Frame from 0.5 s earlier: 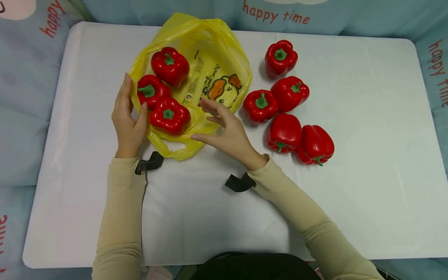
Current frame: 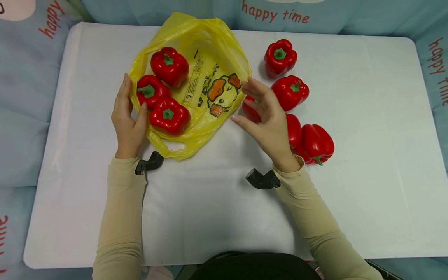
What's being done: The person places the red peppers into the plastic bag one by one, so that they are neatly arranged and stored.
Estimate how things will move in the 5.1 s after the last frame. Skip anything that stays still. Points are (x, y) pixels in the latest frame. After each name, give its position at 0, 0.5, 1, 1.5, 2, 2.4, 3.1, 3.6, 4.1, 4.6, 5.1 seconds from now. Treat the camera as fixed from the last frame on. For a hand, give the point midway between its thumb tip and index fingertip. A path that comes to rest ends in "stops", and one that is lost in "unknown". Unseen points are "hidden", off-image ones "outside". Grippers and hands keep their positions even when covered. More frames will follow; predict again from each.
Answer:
red bell pepper: (316, 145) (316, 145) (316, 145) (316, 145) (316, 141) (320, 132) (319, 124) (319, 123) (319, 123) (319, 123) (331, 117)
right hand: (238, 96) (311, 72) (344, 98) (329, 137) (325, 135) (333, 125) (333, 115) (319, 124) (318, 124) (316, 125) (329, 117)

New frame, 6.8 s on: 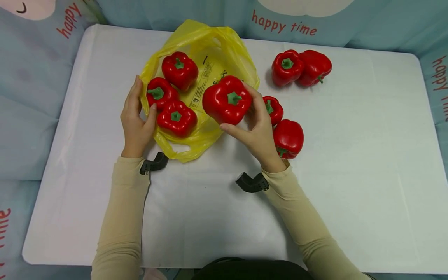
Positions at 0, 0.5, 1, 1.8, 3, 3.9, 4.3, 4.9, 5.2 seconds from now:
red bell pepper: (227, 100) (207, 88) (201, 95) (197, 93) stops
right hand: (226, 99) (206, 88) (198, 96) (200, 95) (210, 86) (295, 67) (358, 55) (337, 70) (328, 73)

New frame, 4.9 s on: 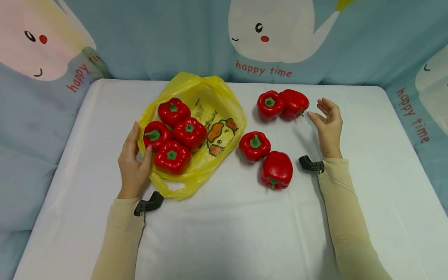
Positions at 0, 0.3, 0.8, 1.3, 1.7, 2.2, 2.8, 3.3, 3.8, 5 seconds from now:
red bell pepper: (294, 104) (294, 104) (294, 103) (296, 104) (304, 105) (303, 111) (305, 107) (297, 96) (241, 102) (201, 97)
right hand: (313, 105) (306, 107) (297, 104) (297, 103) (305, 100) (304, 105) (305, 104) (299, 94) (242, 99) (199, 96)

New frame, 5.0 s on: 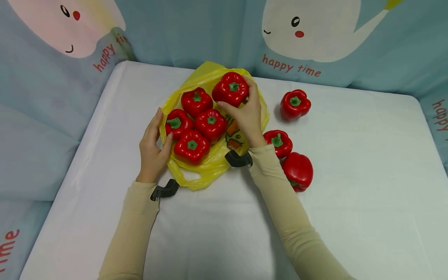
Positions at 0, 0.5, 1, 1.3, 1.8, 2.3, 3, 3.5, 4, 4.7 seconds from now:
red bell pepper: (230, 89) (227, 88) (223, 84) (222, 86) (219, 88) stops
right hand: (226, 88) (221, 84) (220, 82) (221, 82) (218, 87) (217, 86) (220, 88) (227, 95) (253, 110) (288, 129)

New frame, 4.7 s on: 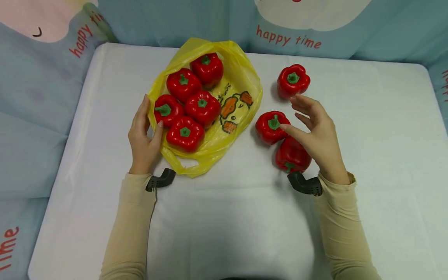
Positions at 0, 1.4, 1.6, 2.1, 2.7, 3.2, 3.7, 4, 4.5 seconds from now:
red bell pepper: (272, 127) (272, 127) (273, 127) (273, 127) (274, 126) (274, 126) (275, 124) (274, 123) (272, 114)
right hand: (285, 110) (274, 125) (274, 125) (273, 126) (273, 125) (274, 124) (275, 122) (275, 121) (273, 111)

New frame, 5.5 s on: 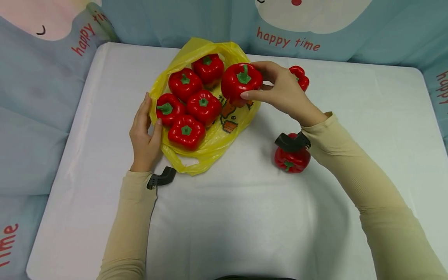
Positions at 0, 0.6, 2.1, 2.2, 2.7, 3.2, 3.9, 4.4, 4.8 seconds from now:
red bell pepper: (242, 82) (230, 81) (223, 87) stops
right hand: (241, 78) (229, 75) (220, 83) (220, 84) (229, 80) (246, 91) (293, 117) (308, 141) (302, 154)

